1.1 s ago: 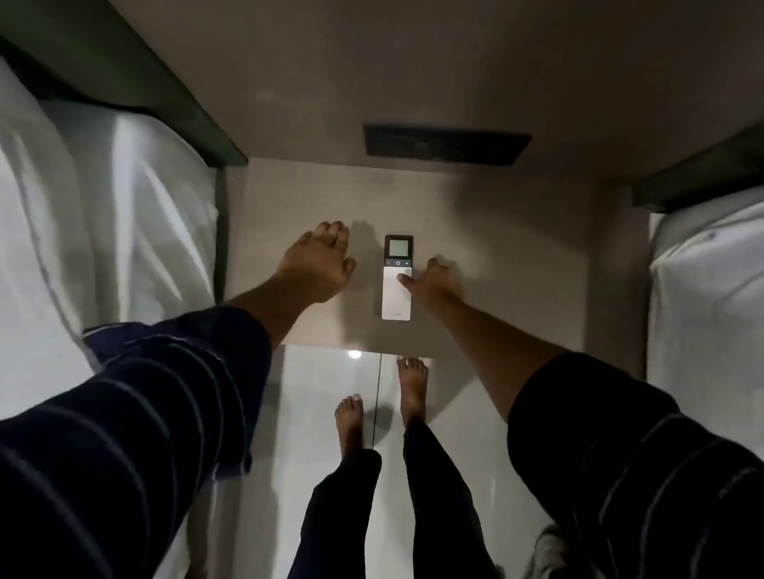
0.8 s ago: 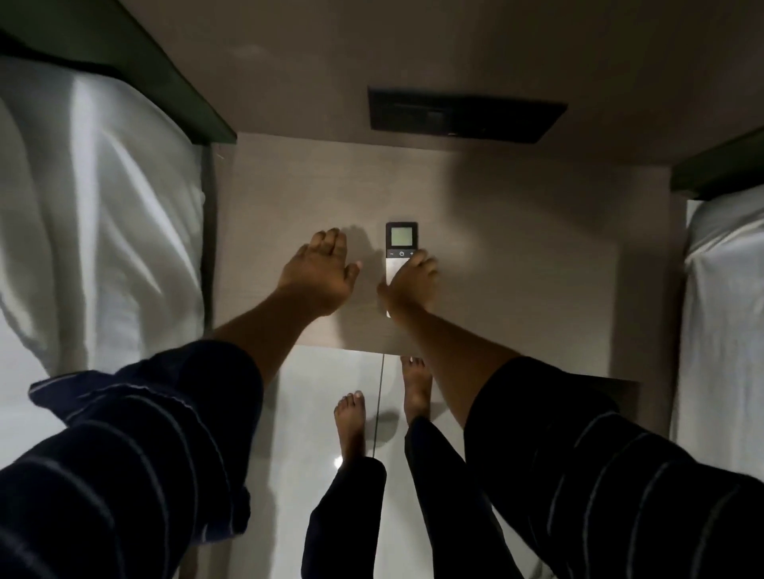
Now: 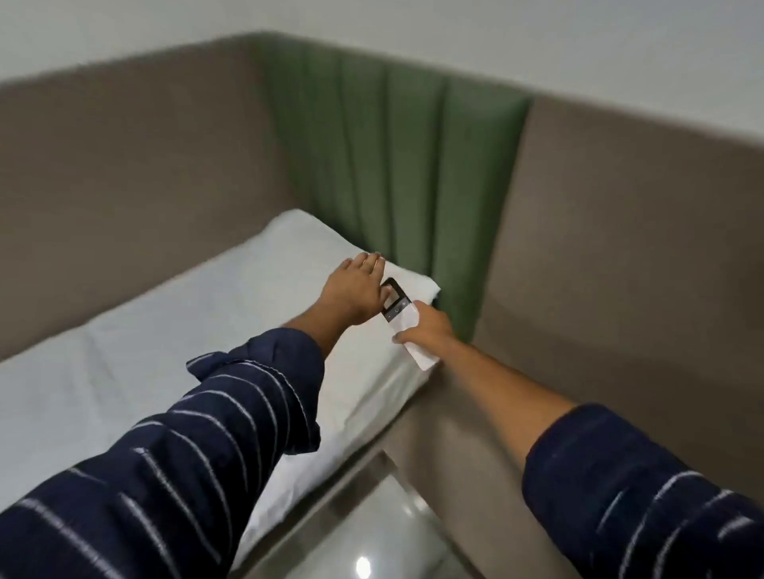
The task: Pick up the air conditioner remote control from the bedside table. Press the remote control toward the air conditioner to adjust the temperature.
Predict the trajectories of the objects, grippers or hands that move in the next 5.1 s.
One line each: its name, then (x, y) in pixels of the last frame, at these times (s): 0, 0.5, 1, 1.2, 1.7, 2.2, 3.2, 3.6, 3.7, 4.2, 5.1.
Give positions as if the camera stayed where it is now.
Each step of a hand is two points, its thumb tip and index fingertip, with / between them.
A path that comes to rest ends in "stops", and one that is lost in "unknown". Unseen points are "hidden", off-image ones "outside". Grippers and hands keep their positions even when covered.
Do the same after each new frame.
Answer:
white air conditioner remote control: (408, 324) outside hidden hidden hidden hidden hidden hidden hidden hidden hidden
right hand: (378, 333)/(390, 316) outside unknown

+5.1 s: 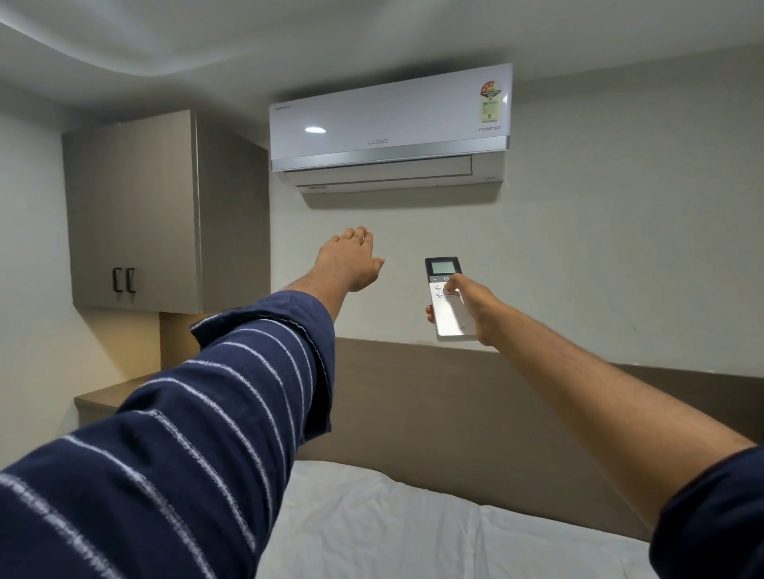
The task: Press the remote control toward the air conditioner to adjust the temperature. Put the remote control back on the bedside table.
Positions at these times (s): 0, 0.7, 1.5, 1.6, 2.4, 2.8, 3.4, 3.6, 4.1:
white air conditioner remote control: (449, 298) (452, 304) (443, 301) (443, 300) (442, 304) (444, 303) (547, 419) (670, 506) outside
left hand: (376, 256)/(364, 228) (380, 258)/(368, 229) (373, 260)/(361, 230) (373, 260)/(361, 230) (367, 264)/(355, 235) (369, 261)/(357, 231) (473, 358)/(465, 322) (551, 426)/(538, 386) outside
right hand: (447, 296)/(438, 297) (450, 301)/(441, 302) (441, 298)/(432, 299) (441, 298)/(432, 299) (439, 303)/(431, 303) (441, 300)/(434, 300) (545, 411)/(536, 411) (664, 499)/(650, 497) outside

